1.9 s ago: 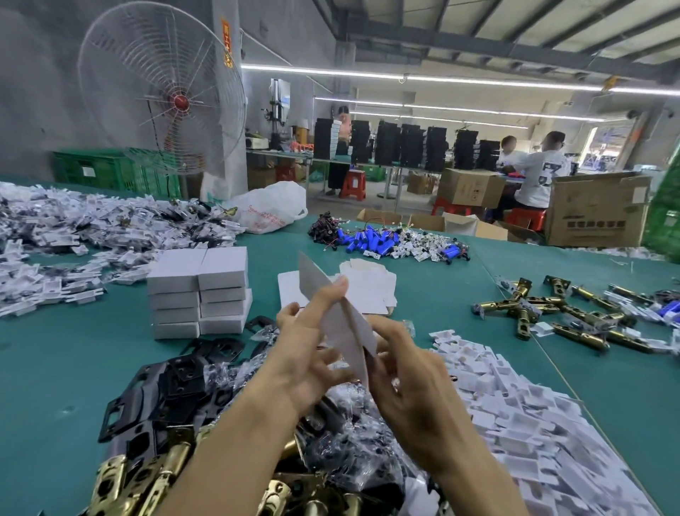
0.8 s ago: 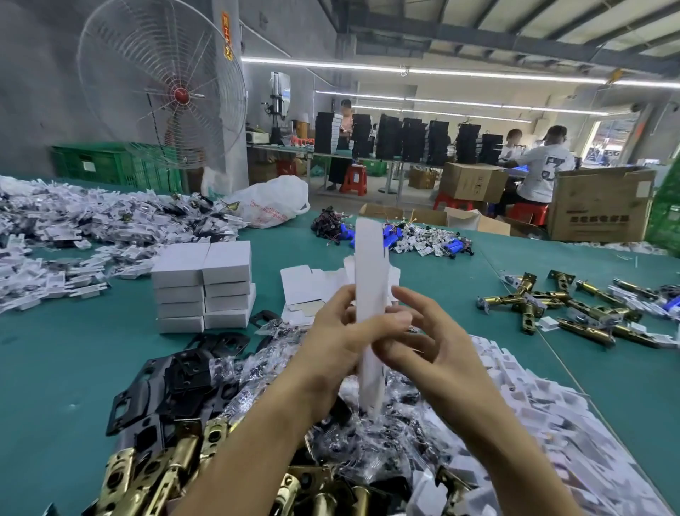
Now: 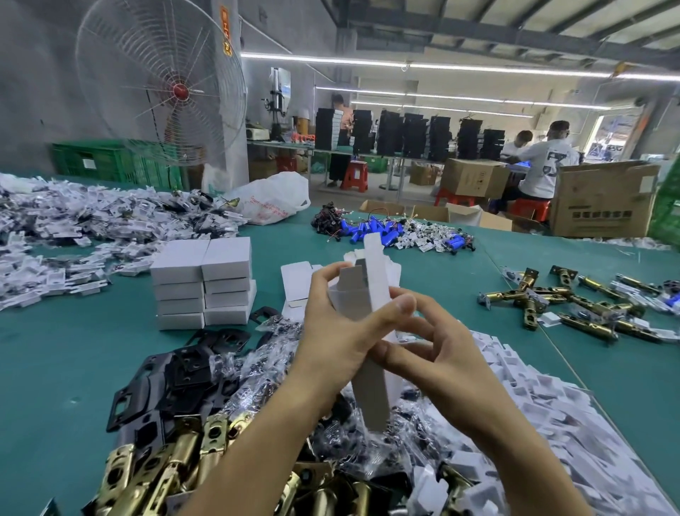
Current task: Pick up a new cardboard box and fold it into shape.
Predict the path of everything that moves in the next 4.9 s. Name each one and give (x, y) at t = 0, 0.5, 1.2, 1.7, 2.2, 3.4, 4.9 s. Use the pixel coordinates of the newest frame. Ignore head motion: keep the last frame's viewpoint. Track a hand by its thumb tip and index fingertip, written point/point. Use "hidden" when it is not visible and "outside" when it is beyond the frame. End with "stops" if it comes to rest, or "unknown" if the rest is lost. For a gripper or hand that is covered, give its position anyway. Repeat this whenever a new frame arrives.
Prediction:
white cardboard box: (372, 330) (380, 292) (389, 298) (374, 310) (379, 312) (367, 299) (354, 287)
left hand: (420, 314)/(362, 264) (422, 323)/(369, 252) (404, 312)/(382, 291) (402, 334)/(364, 253) (399, 335)/(365, 260) (393, 317)/(369, 253) (365, 263)/(385, 272)
right hand: (365, 349)/(384, 284) (389, 307)/(397, 263) (383, 306)/(374, 298) (391, 302)/(398, 291) (399, 309)/(403, 298) (364, 327)/(361, 302) (358, 343)/(368, 267)

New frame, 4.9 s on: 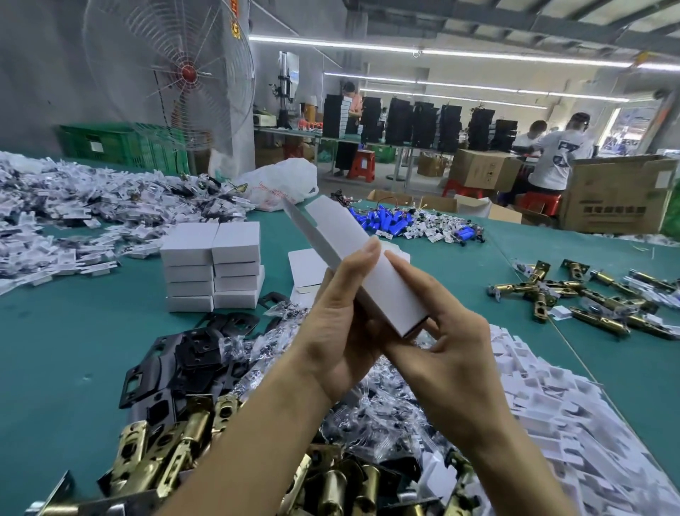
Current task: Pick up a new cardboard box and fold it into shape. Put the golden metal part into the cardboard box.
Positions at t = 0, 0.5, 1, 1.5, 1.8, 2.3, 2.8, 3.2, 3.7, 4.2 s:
white cardboard box: (370, 271) (364, 272) (399, 279) (401, 273) (387, 274) (317, 230) (314, 220) (284, 172) (387, 247) (434, 309)
golden metal latch: hidden hidden hidden hidden hidden (302, 422) (303, 393) (304, 371) (480, 283) (509, 261)
left hand: (383, 246)/(399, 258) (356, 233)/(406, 279) (387, 241)/(421, 268) (408, 261)/(400, 252) (400, 271)/(389, 261) (331, 222)/(332, 240) (344, 224)/(341, 234) (319, 195)/(325, 194) (391, 290)/(382, 268) (433, 345)/(426, 331)
right hand: (373, 327)/(387, 250) (360, 343)/(371, 257) (389, 304)/(444, 230) (406, 290)/(430, 235) (392, 295)/(414, 245) (311, 411)/(295, 392) (289, 389)/(276, 380) (300, 381)/(305, 357) (466, 290)/(474, 278) (478, 266)/(565, 213)

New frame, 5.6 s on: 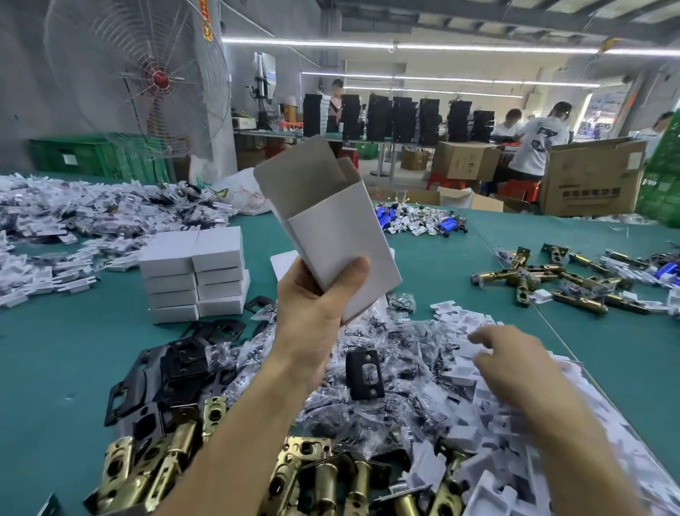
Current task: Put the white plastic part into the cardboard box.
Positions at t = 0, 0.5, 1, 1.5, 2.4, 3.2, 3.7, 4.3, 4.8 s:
white cardboard box: (338, 239) (341, 254) (358, 280) (403, 316) (365, 263) (381, 271) (385, 282) (383, 274) (402, 293)
white plastic part: hidden hidden hidden (457, 288) (459, 254) (421, 257) (417, 271) (437, 248) hidden
left hand: (373, 266)/(352, 245) (380, 276)/(350, 258) (382, 298)/(363, 276) (409, 356)/(409, 326) (398, 303)/(388, 271) (403, 317)/(396, 296) (407, 322)/(391, 302) (401, 306)/(391, 289) (407, 322)/(404, 316)
right hand: (486, 360)/(467, 341) (483, 396)/(472, 390) (480, 393)/(457, 362) (444, 277)/(461, 253) (490, 245)/(483, 246) (457, 257)/(437, 253) (449, 269)/(411, 274) (452, 248)/(453, 234) (439, 278)/(477, 241)

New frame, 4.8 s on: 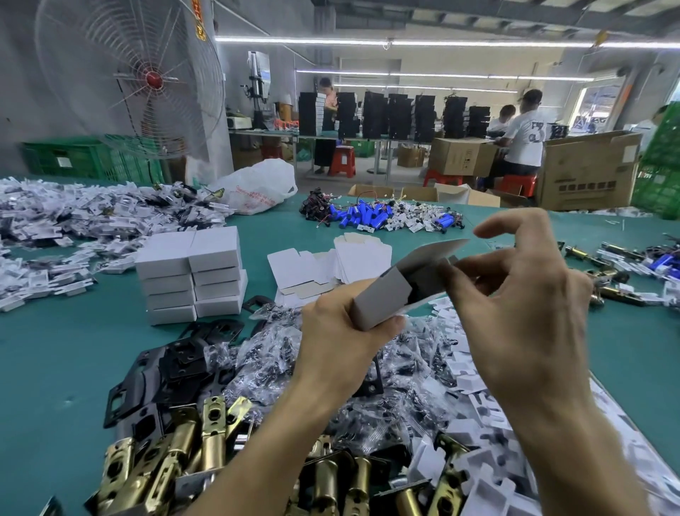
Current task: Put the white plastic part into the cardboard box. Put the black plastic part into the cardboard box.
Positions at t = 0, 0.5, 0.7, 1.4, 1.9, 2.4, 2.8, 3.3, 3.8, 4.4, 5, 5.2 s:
white cardboard box: (398, 289) (404, 298) (388, 278) (360, 274) (349, 269) (355, 275) (356, 274) (392, 311) (400, 327) (404, 346) (358, 269) (346, 266)
black plastic plate: (371, 380) (371, 380) (371, 380) (362, 372) (382, 349) (400, 315) (407, 299) (433, 269) (410, 291) hidden hidden hidden
left hand: (404, 318)/(400, 312) (411, 339)/(400, 328) (402, 322)/(388, 306) (369, 304)/(349, 298) (360, 295)/(343, 279) (367, 306)/(349, 284) (368, 306)/(351, 279) (398, 351)/(394, 318) (405, 365)/(410, 334) (402, 387)/(409, 356) (383, 293)/(365, 269) (369, 288)/(351, 271)
right hand: (435, 273)/(472, 235) (439, 279)/(449, 233) (468, 255)/(484, 218) (362, 384)/(353, 328) (376, 331)/(388, 338) (398, 329)/(400, 301) (405, 311)/(412, 273) (437, 262)/(441, 245) (411, 297)/(406, 288) (404, 303)/(378, 268) (384, 400)/(379, 367) (371, 423)/(367, 399)

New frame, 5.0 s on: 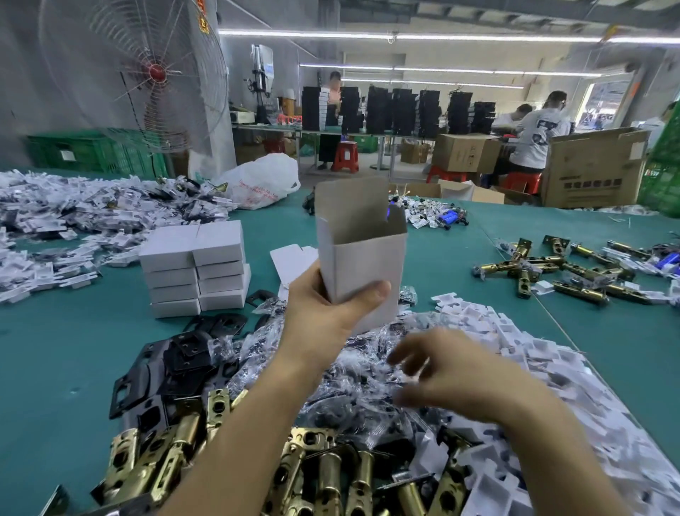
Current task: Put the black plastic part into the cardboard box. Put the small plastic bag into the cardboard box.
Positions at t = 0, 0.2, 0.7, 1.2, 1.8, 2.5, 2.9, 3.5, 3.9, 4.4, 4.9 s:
white cardboard box: (363, 264) (351, 261) (377, 298) (404, 330) (402, 325) (395, 326) (400, 323) (397, 335) (388, 348) (380, 351) (383, 357)
small clear plastic bag of screws: hidden (388, 404) (454, 258) (415, 289) (417, 278) (409, 305) hidden hidden hidden hidden hidden
left hand: (388, 288)/(371, 264) (374, 282)/(356, 266) (392, 324)/(377, 296) (414, 349)/(424, 319) (415, 344)/(419, 315) (405, 348)/(411, 323) (412, 351)/(412, 317) (407, 336)/(401, 306) (401, 328)/(387, 301) (401, 324)/(373, 318) (392, 324)/(368, 307)
right hand: (387, 395)/(383, 362) (374, 417)/(371, 393) (470, 248)/(476, 229) (425, 282)/(415, 270) (431, 265)/(443, 250) (419, 319)/(400, 302) (413, 325)/(394, 307) (408, 308)/(395, 298) (406, 325)/(384, 305) (405, 294)/(412, 252) (391, 310)/(388, 303)

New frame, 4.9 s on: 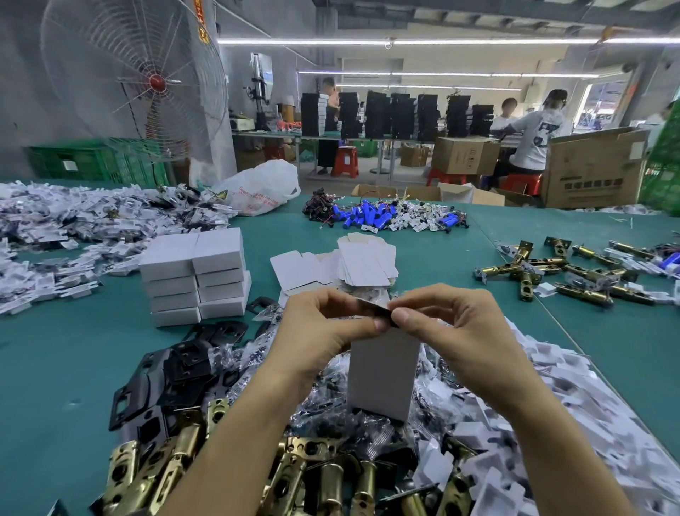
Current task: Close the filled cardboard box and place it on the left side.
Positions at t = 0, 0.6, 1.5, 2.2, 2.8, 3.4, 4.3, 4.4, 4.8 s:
white cardboard box: (384, 364) (385, 365) (381, 365) (378, 364) (371, 294) (256, 231) (163, 237) (169, 236) (169, 236)
left hand: (393, 331)/(368, 313) (384, 336)/(359, 309) (375, 311)/(375, 306) (387, 336)/(371, 310) (354, 279)/(339, 279) (245, 242)/(234, 250) (167, 233)/(129, 244) (195, 233)/(173, 234) (333, 294)/(325, 271)
right hand: (391, 316)/(388, 309) (408, 320)/(399, 313) (405, 334)/(404, 308) (396, 336)/(389, 318) (404, 294)/(406, 283) (386, 301)/(387, 281) (385, 322)/(379, 315) (386, 326)/(380, 320) (381, 343)/(381, 339)

